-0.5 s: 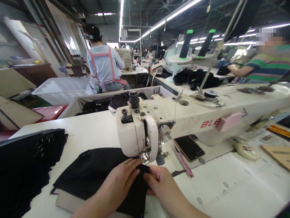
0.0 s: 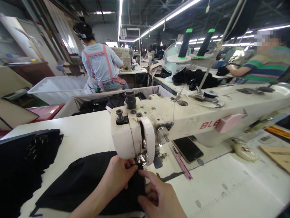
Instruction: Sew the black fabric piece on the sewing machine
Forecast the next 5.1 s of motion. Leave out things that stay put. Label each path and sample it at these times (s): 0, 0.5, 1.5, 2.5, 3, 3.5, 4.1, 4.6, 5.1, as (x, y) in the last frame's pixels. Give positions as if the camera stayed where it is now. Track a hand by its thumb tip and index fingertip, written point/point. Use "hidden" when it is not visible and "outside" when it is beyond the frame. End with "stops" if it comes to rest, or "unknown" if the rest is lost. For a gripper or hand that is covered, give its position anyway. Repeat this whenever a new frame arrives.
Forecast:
black fabric piece with beige lining: (90, 183) (88, 184) (88, 187) (87, 175) (87, 173) (86, 174) (86, 175) (86, 170) (85, 167)
left hand: (136, 165)/(135, 169) (135, 161)/(135, 167) (135, 198)/(141, 179) unknown
right hand: (142, 202)/(137, 172) (146, 193)/(133, 182) (153, 190)/(148, 181) (147, 182)/(140, 176) (150, 181)/(142, 174) (155, 184)/(140, 173) (156, 180)/(142, 173) (156, 176)/(144, 172) (159, 177)/(145, 170)

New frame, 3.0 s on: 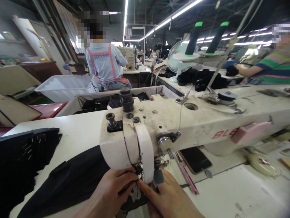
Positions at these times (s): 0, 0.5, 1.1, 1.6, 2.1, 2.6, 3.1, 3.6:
black fabric piece with beige lining: (79, 180) (78, 182) (78, 183) (79, 177) (78, 174) (76, 175) (77, 174) (73, 177)
left hand: (133, 180)/(139, 180) (135, 180)/(141, 182) (133, 180)/(140, 182) (132, 170)/(137, 174) (130, 166)/(135, 166) (131, 164)/(134, 164) (131, 164)/(136, 162) (121, 149)/(125, 140)
right hand: (149, 194)/(140, 185) (155, 198)/(139, 184) (156, 194)/(141, 183) (156, 188)/(143, 182) (160, 189)/(144, 180) (163, 195)/(140, 175) (155, 188)/(141, 180) (157, 197)/(140, 178)

